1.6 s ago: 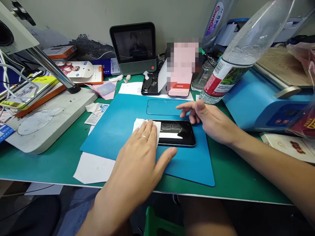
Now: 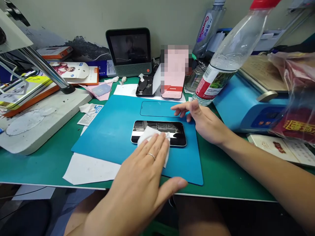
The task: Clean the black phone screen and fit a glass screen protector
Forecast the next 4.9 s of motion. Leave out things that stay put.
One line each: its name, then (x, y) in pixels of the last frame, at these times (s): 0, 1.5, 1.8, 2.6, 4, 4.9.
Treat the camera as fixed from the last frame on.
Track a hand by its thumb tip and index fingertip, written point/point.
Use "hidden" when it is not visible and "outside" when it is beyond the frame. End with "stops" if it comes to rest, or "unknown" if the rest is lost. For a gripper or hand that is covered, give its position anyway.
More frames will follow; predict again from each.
white cleaning wipe: (153, 139) (138, 127) (123, 131) (114, 122) stops
black-rimmed glass screen protector: (160, 109) (160, 109) (156, 108) (144, 88) (162, 128) (158, 132)
left hand: (186, 179)/(170, 140) (170, 154)/(160, 126) (131, 141)/(127, 123) (140, 140)/(128, 108) (142, 142)/(138, 116) (143, 141)/(142, 117)
right hand: (193, 100)/(171, 111) (172, 106)/(171, 94) (149, 114)/(143, 90) (150, 106)/(117, 64) (176, 142)/(165, 109) (180, 150)/(165, 113)

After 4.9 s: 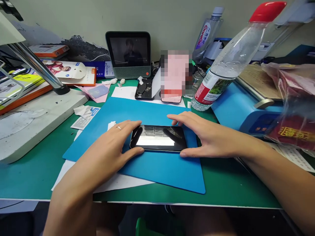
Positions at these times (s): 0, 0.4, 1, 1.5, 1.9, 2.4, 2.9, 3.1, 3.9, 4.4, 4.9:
white cleaning wipe: (112, 125) (112, 125) (112, 125) (112, 125) (112, 125) (112, 125) (112, 125) (112, 125) (127, 134) (133, 134) (147, 130)
left hand: (143, 146)/(142, 121) (144, 146)/(142, 122) (146, 147)/(142, 123) (145, 148)/(142, 124) (142, 149)/(142, 124) (140, 149)/(140, 122) (141, 148)/(141, 124) (141, 148)/(142, 127) (125, 133)/(128, 135) (134, 136)/(138, 139) (177, 139)/(180, 147)
right hand: (181, 157)/(166, 117) (184, 158)/(167, 119) (185, 161)/(166, 123) (189, 166)/(168, 126) (182, 133)/(171, 127) (185, 160)/(166, 121) (184, 159)/(166, 125) (185, 160)/(166, 127) (188, 139)/(166, 127) (192, 136)/(166, 128) (204, 135)/(170, 132)

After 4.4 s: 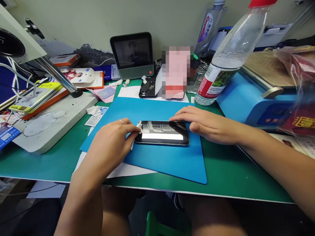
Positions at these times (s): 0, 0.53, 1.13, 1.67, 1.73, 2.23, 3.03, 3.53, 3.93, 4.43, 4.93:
white cleaning wipe: (138, 129) (150, 125) (165, 120) (166, 117) (167, 117) (174, 127) (179, 140) (177, 137) (184, 134) (182, 139) (177, 129)
left hand: (138, 131)/(142, 134) (179, 133)/(182, 141) (170, 117)/(176, 119) (161, 113)/(171, 106) (160, 112)/(171, 106) (164, 117)/(178, 111) (170, 149)/(181, 146) (179, 146)/(182, 137) (184, 139)/(183, 130) (175, 135)/(183, 132) (173, 131)/(178, 130)
right hand: (190, 128)/(169, 123) (200, 126)/(172, 126) (181, 121)/(175, 115) (184, 114)/(185, 116) (184, 115)/(184, 115) (183, 117)/(180, 121) (184, 113)/(179, 115) stops

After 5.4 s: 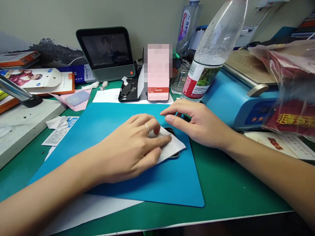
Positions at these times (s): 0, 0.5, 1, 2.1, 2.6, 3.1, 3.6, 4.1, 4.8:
white cleaning wipe: (169, 144) (163, 134) hidden (164, 133) (134, 122) (132, 125) (128, 130) (126, 143) (147, 145)
right hand: (166, 118)/(162, 118) (169, 116)/(160, 117) (171, 118)/(161, 118) (169, 118)/(159, 118) (168, 117)/(160, 116) (163, 123)/(157, 121) (164, 125)/(159, 123) stops

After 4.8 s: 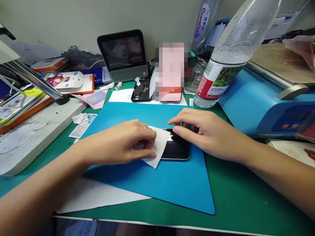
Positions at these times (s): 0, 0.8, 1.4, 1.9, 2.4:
white cleaning wipe: (156, 146) (178, 134) (168, 134) (157, 146) (143, 128)
left hand: (156, 154)/(144, 153) (168, 150)/(172, 149) (164, 149)/(168, 146) (162, 148)/(159, 153) (148, 129)/(144, 134)
right hand: (173, 128)/(168, 127) (182, 114)/(171, 118) (182, 118)/(173, 120) (181, 119)/(173, 119) (176, 127)/(168, 119)

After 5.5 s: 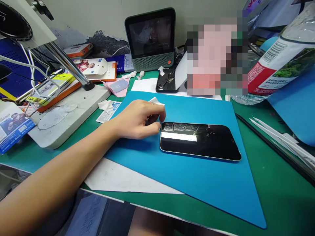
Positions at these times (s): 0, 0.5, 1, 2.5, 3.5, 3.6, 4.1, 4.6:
left hand: (156, 124)/(160, 125) (157, 128)/(163, 125) (164, 142)/(167, 123) (164, 151)/(161, 127) (164, 151)/(160, 126) (164, 151)/(160, 127) (163, 150)/(161, 126) (165, 150)/(163, 126)

